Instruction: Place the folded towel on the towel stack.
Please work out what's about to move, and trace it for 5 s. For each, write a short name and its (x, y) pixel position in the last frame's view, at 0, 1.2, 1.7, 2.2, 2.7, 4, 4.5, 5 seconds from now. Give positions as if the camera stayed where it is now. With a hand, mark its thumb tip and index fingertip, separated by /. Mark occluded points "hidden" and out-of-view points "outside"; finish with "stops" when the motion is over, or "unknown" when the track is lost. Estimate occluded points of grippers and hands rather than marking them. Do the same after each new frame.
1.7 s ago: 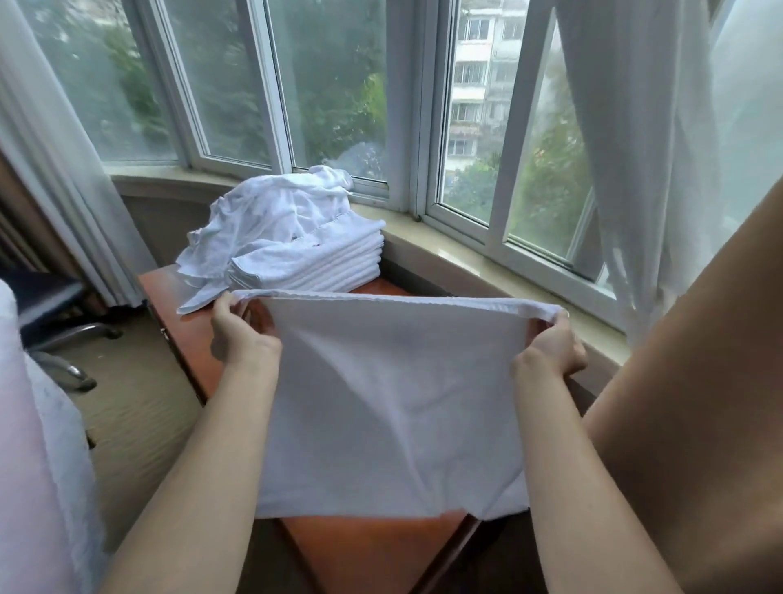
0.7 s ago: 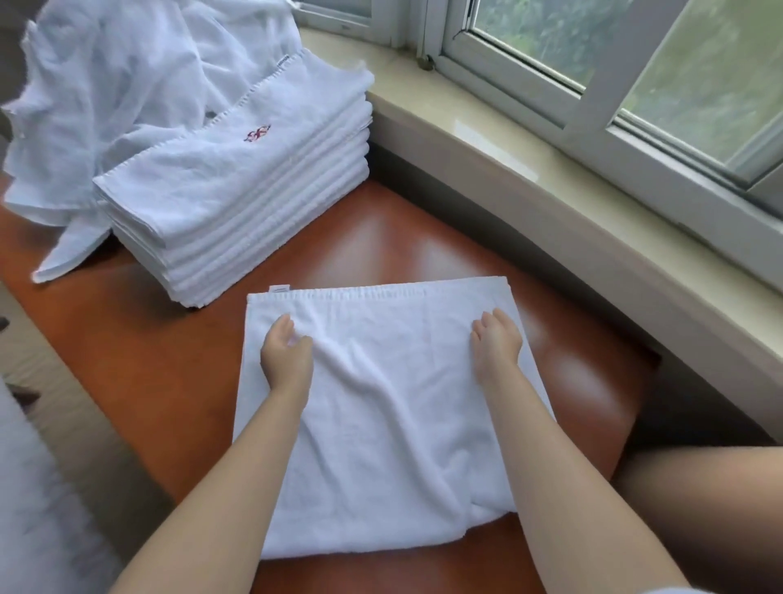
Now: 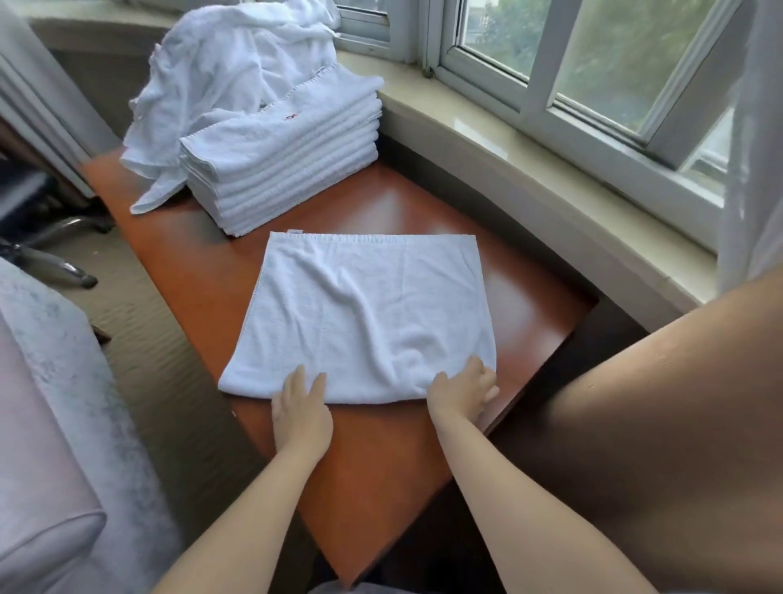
white towel with blue flower: (367, 316) (386, 352) (384, 352) (388, 398) (368, 353) (362, 364) (367, 358) (366, 358)
left hand: (314, 396)/(318, 365) (296, 417)/(274, 398) (263, 412)/(253, 408) (233, 442)/(226, 435) (227, 333)/(236, 335) (218, 372)/(219, 365) (279, 341)/(281, 338) (273, 356)/(252, 357)
right hand: (451, 376)/(472, 356) (511, 408)/(524, 418) unknown

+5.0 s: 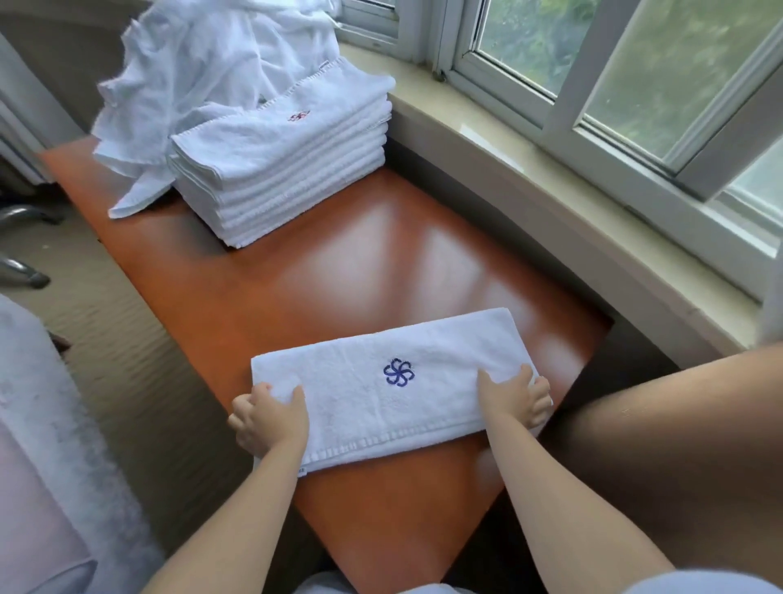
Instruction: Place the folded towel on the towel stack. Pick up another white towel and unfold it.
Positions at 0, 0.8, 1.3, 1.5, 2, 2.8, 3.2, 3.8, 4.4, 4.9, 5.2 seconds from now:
white towel with blue flower: (394, 387) (292, 379) (0, 218) (5, 123) outside outside (147, 18) (185, 6) (282, 109) (288, 124) (290, 136)
left hand: (295, 388)/(269, 389) (220, 313)/(235, 304) (18, 123)/(28, 123) (28, 52)/(32, 45) outside outside (201, 0)/outside outside (323, 84)/(344, 71) (303, 91)/(324, 90) (306, 105)/(332, 99)
right hand: (484, 370)/(522, 368) (366, 297)/(377, 283) (194, 127)/(206, 133) (192, 68)/(199, 75) outside outside (195, 12)/(208, 16) outside (227, 110)/(242, 121) (233, 143)/(230, 172) (228, 164)/(228, 177)

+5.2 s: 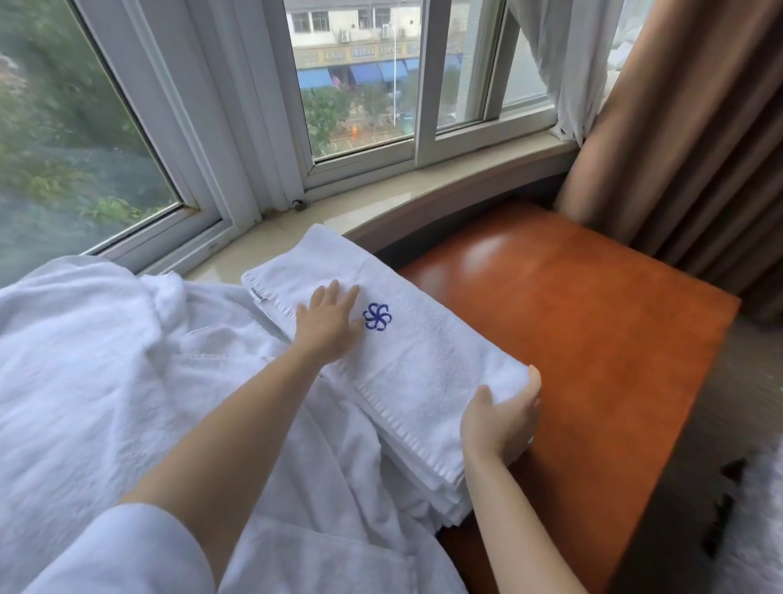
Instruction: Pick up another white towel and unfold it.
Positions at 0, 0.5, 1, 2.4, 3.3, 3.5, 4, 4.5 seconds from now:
white towel with blue flower: (391, 343) (393, 340) (386, 343) (382, 328) stops
white towel with red flower: hidden hidden hidden (101, 501) (332, 591) (420, 525) (629, 357) (648, 310)
left hand: (358, 313)/(354, 283) (358, 284)/(347, 262) (356, 293)/(348, 274) outside (203, 460)/(220, 529) (367, 439)/(376, 507) (587, 272)/(604, 279) (636, 249)/(647, 255)
right hand: (489, 389)/(534, 367) (407, 339)/(419, 308) (398, 339)/(423, 307) (113, 525)/(185, 376) (394, 392)/(397, 410) (503, 302)/(498, 302) (666, 230)/(616, 206) (660, 236)/(634, 262)

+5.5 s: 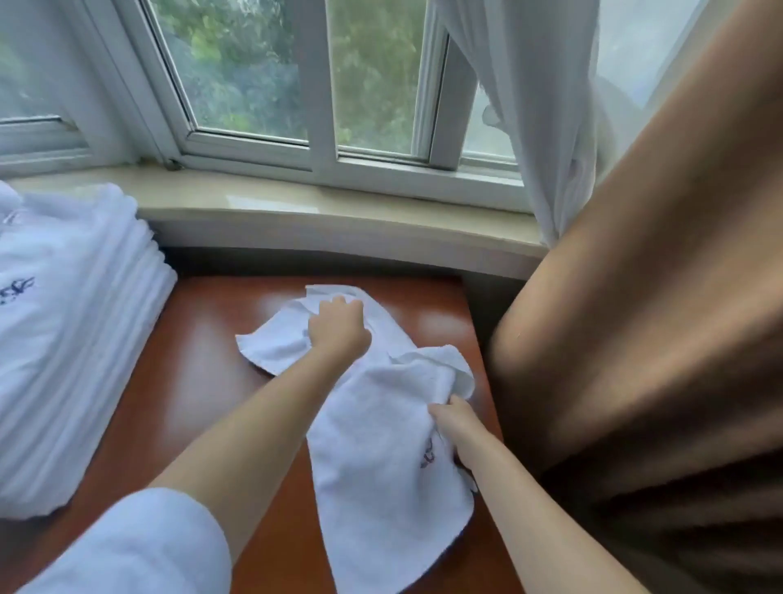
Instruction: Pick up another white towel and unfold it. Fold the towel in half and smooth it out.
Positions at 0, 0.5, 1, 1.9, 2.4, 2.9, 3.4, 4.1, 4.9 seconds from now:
white towel with red flower: (373, 423) (393, 422) (475, 531) (314, 388) (437, 524) (476, 561) (335, 482) (286, 437) (381, 481)
left hand: (355, 327)/(359, 311) (365, 514)/(328, 522) outside (276, 478)/(261, 477) outside outside (141, 564)/(113, 552) (226, 581)/outside outside
right hand: (431, 410)/(427, 406) (443, 440)/(448, 415) (539, 520)/(527, 516) (394, 396)/(395, 399) (535, 453)/(525, 455) (577, 418)/(548, 412) (406, 336)/(392, 326) (409, 383)/(421, 369) (493, 403)/(497, 402)

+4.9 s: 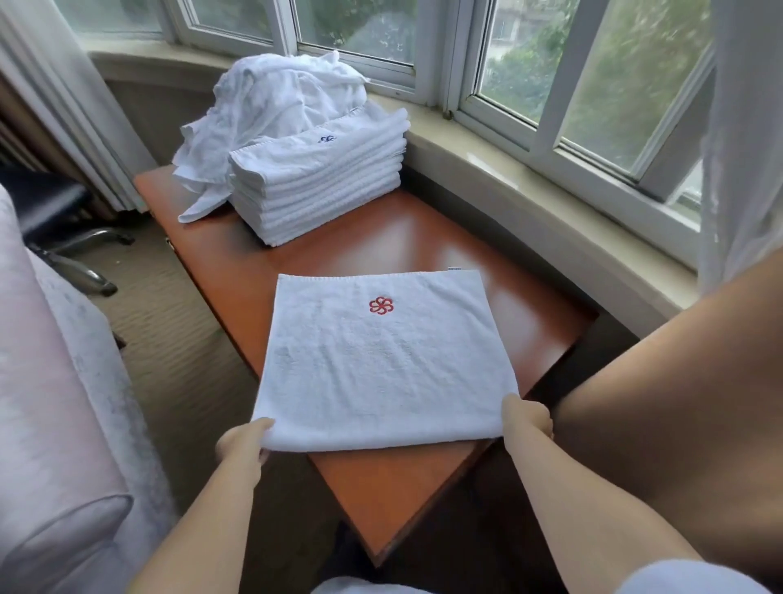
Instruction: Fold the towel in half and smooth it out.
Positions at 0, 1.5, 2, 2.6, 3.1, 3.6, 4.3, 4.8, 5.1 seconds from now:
white towel with red flower: (384, 359) (390, 371) (381, 274) (381, 321) (384, 338) (380, 333) (381, 355) (344, 375) (256, 322)
left hand: (273, 423)/(262, 428) (224, 339)/(222, 341) (234, 258)/(239, 249) (262, 349)/(257, 353) (271, 373)/(271, 379) (258, 327)/(255, 338) (282, 360)/(275, 364) (263, 306)/(260, 297) (186, 245)/(195, 235)
right hand: (510, 405)/(520, 418) (552, 327)/(542, 340) (529, 270)/(519, 276) (498, 327)/(509, 340) (508, 343)/(512, 352) (500, 304)/(497, 312) (475, 332)/(477, 339) (411, 300)/(415, 303) (321, 242)/(319, 241)

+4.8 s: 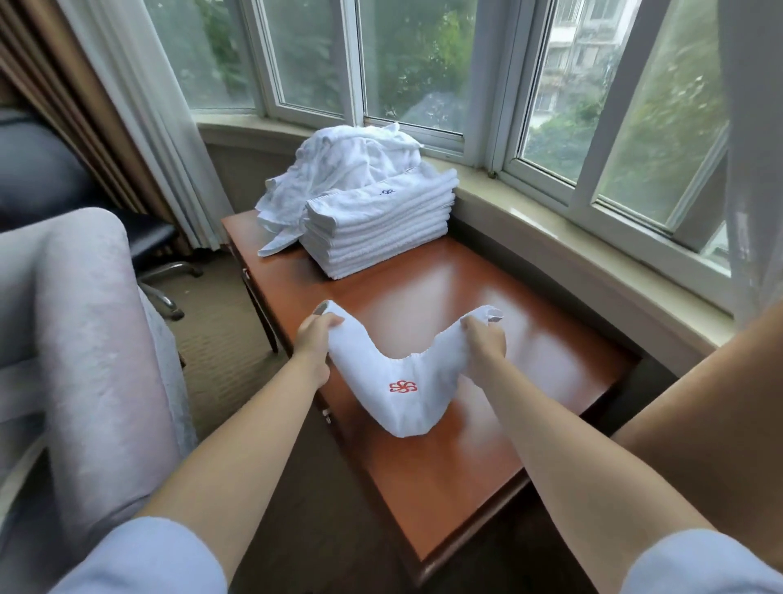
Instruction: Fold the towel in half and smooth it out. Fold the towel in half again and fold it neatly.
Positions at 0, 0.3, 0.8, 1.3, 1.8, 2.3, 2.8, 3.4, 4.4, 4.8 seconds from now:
white towel with red flower: (401, 387) (331, 334) (303, 246) (309, 165) (318, 144) (318, 144) (306, 150) (367, 159) (378, 190) (374, 191)
left hand: (340, 320)/(336, 315) (285, 268)/(290, 261) (281, 187)/(289, 192) (298, 120)/(300, 123) (318, 107)/(312, 109) (329, 106)/(321, 107) (311, 128)/(324, 140) (396, 110)/(407, 121) (408, 168)/(427, 160) (393, 179)/(409, 176)
right hand: (463, 325)/(465, 330) (390, 271)/(389, 270) (335, 187)/(343, 199) (336, 128)/(328, 132) (338, 112)/(347, 120) (342, 121)/(335, 121) (317, 138)/(313, 141) (355, 165)/(366, 173) (340, 206)/(346, 212) (334, 212)/(334, 219)

